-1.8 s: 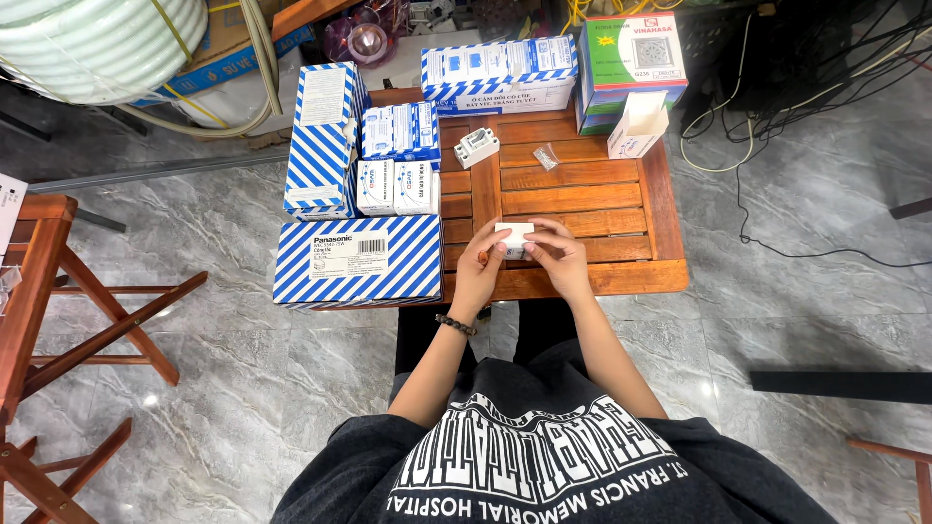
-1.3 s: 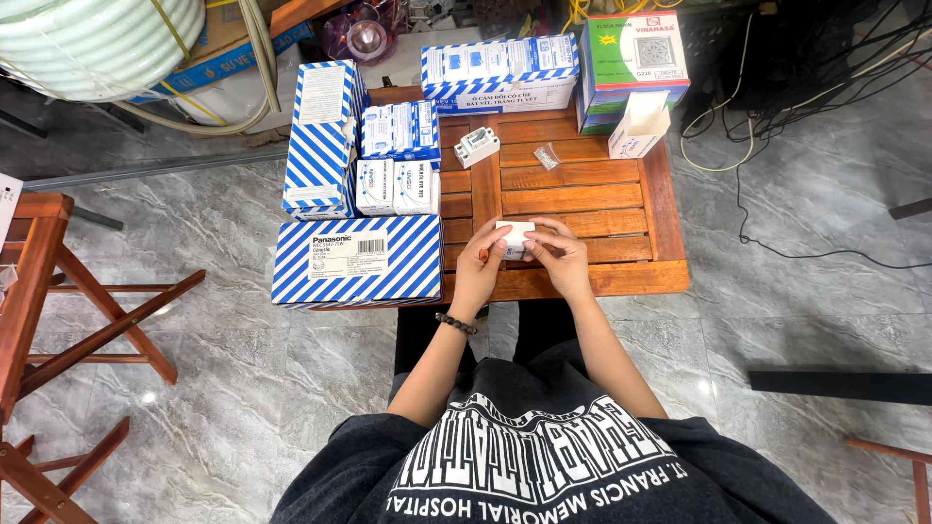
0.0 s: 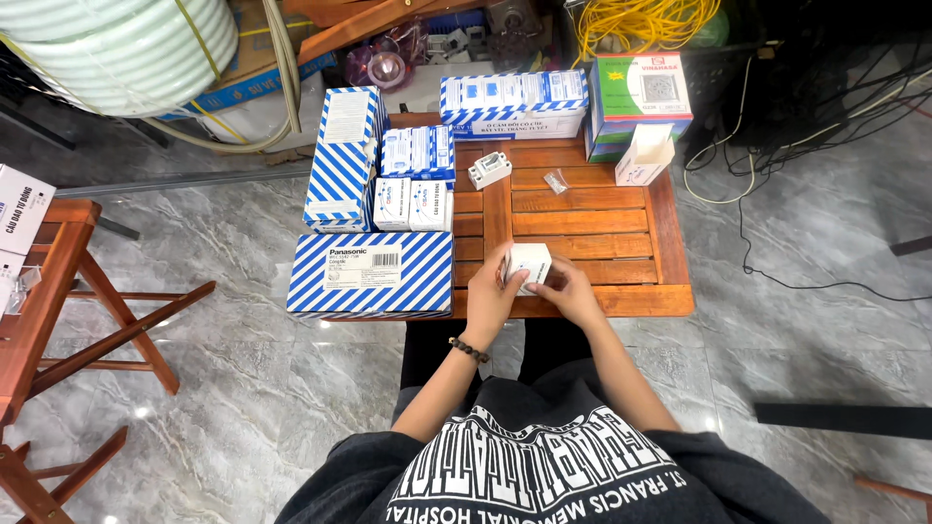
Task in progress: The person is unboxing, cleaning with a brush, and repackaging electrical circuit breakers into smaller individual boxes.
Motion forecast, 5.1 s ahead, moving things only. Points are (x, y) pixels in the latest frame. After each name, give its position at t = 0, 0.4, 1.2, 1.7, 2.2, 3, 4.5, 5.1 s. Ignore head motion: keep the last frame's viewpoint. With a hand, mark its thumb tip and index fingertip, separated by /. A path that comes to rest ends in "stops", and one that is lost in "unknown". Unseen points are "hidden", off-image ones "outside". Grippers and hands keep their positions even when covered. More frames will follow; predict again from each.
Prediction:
small white breaker box: (529, 266) (424, 182) (394, 188) stops
white circuit breaker: (489, 170) (489, 170) (489, 170) (489, 164) (521, 183) (541, 247) (559, 231) (558, 233)
paintbrush with orange handle: hidden (471, 321) (480, 321) (484, 320) (489, 329) (522, 339) (509, 237) (527, 262)
left hand: (526, 270)/(512, 238) (493, 303)/(484, 271) (499, 305)/(502, 285) (502, 307)/(507, 293) (502, 262)/(512, 248) (525, 251)/(537, 243) (513, 235)/(526, 237) (515, 229)/(530, 263)
right hand: (523, 288)/(531, 255) (422, 191)/(442, 183) (431, 175)/(443, 175) (500, 181)/(494, 145) (510, 206)/(540, 189) (517, 271)/(555, 259) (583, 210)/(541, 208) (577, 213)/(542, 219)

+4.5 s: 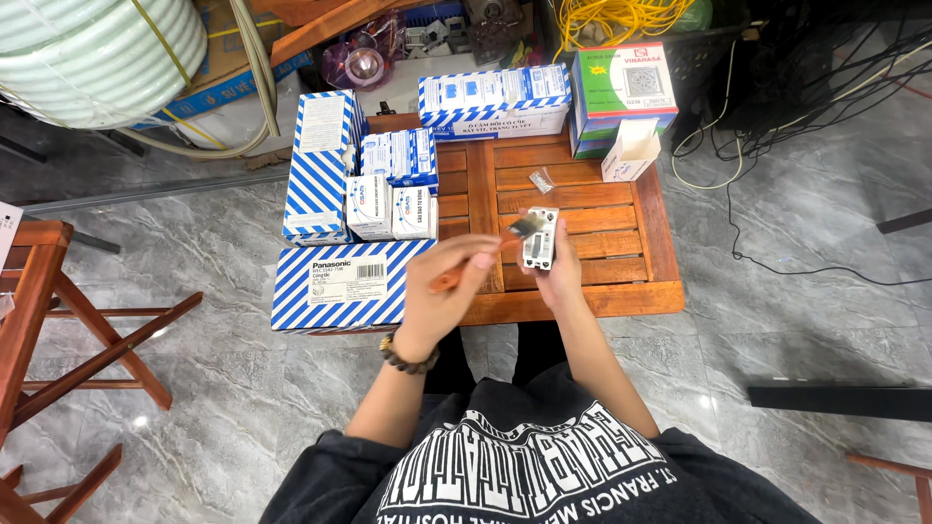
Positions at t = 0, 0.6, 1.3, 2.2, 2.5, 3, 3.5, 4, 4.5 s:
paintbrush with orange handle: (484, 255) (501, 283) (479, 273) (510, 297) (484, 284) (508, 302) (501, 293) (501, 289) (481, 292)
left hand: (488, 252)/(501, 253) (486, 251)/(505, 283) (466, 226)/(479, 267) (528, 294)/(526, 304) (489, 273)/(492, 296) (510, 299)/(519, 311) (495, 298)/(511, 309) (503, 283)/(513, 296) (468, 272)/(487, 294)
right hand: (563, 214)/(521, 213) (555, 219)/(522, 226) (559, 224)/(524, 237) (571, 218)/(527, 211) (579, 214)/(535, 206) (577, 214)/(533, 206) (569, 218)/(526, 211) (567, 224)/(539, 217) (560, 227)/(531, 220)

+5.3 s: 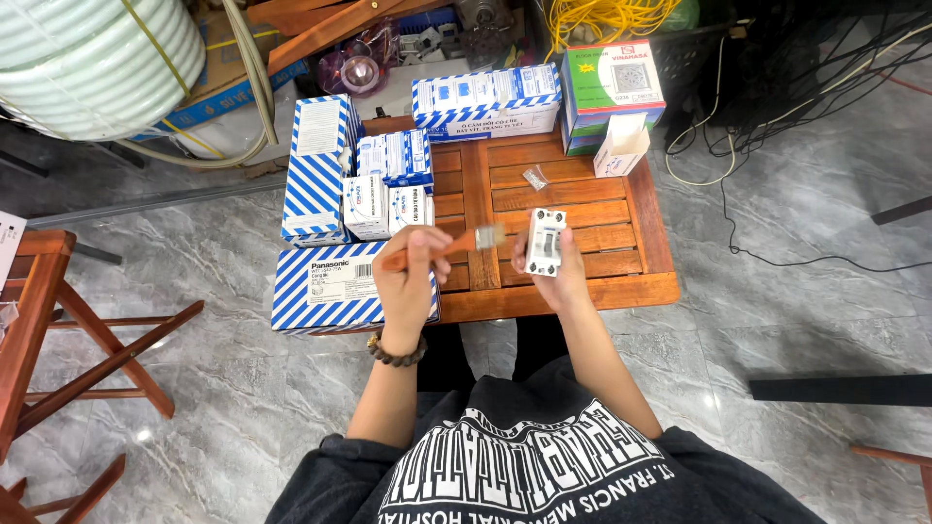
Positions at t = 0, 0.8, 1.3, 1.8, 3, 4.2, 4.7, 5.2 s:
paintbrush with orange handle: (453, 245) (475, 246) (484, 276) (478, 285) (474, 253) (476, 269) (482, 279) (470, 282)
left hand: (414, 231)/(443, 250) (447, 251)/(475, 259) (447, 249)/(482, 283) (446, 253)/(475, 288) (447, 257)/(470, 265) (429, 254)/(470, 266) (437, 253)/(474, 274) (418, 256)/(456, 275)
right hand: (571, 226)/(525, 215) (562, 219)/(520, 223) (559, 220)/(533, 217) (553, 223)/(516, 223) (550, 223)/(523, 228) (549, 224)/(524, 229) (548, 225)/(522, 231) (545, 227)/(519, 236)

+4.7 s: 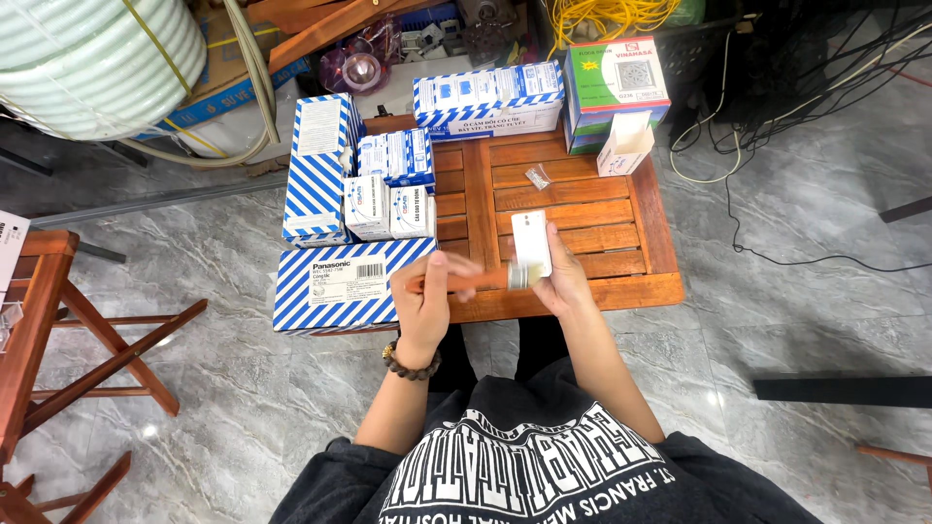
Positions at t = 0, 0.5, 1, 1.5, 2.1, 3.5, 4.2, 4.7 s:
white circuit breaker: (532, 243) (528, 242) (530, 244) (526, 240) (541, 238) (525, 244) (510, 265) (503, 279)
paintbrush with orange handle: (482, 279) (470, 282) (469, 284) (473, 283) (470, 304) (441, 259) (440, 259) (413, 243)
left hand: (436, 253)/(475, 274) (418, 256)/(457, 275) (417, 260)/(455, 280) (432, 260)/(468, 281) (418, 275)/(456, 302) (408, 236)/(440, 264) (368, 250)/(415, 274) (370, 223)/(409, 250)
right hand: (550, 224)/(524, 230) (547, 225)/(520, 235) (539, 225)/(513, 228) (547, 218)/(514, 211) (554, 220)/(525, 218) (542, 226)/(513, 223) (511, 268)/(500, 265) (497, 298)/(489, 250)

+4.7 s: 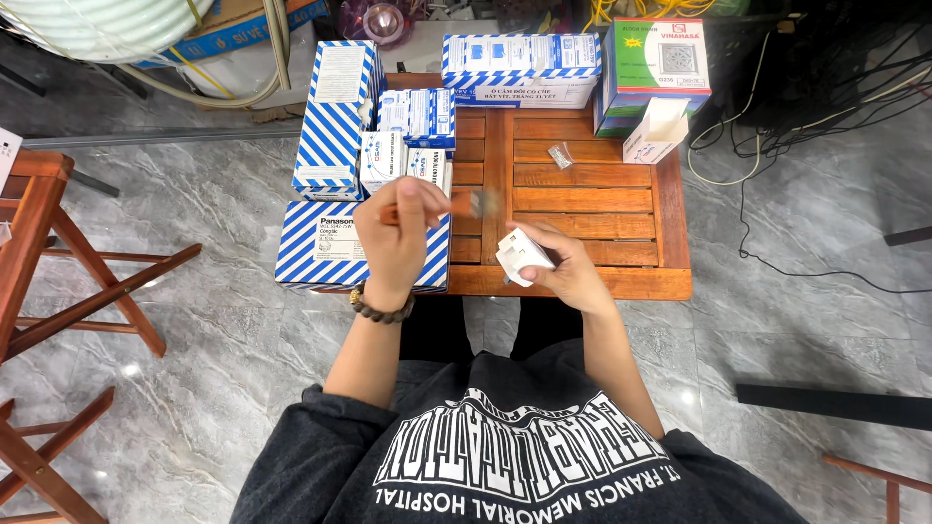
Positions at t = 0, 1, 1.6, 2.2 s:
white circuit breaker: (523, 256) (561, 242) (562, 236) (542, 247)
paintbrush with orange handle: (444, 207) (494, 254) (490, 296) hidden
left hand: (403, 180)/(438, 214) (459, 239)/(484, 271) (472, 246)/(496, 291) (545, 291)/(540, 205)
right hand: (516, 275)/(511, 225) (593, 211)/(555, 218) (589, 218)/(553, 219) (557, 235)/(544, 199)

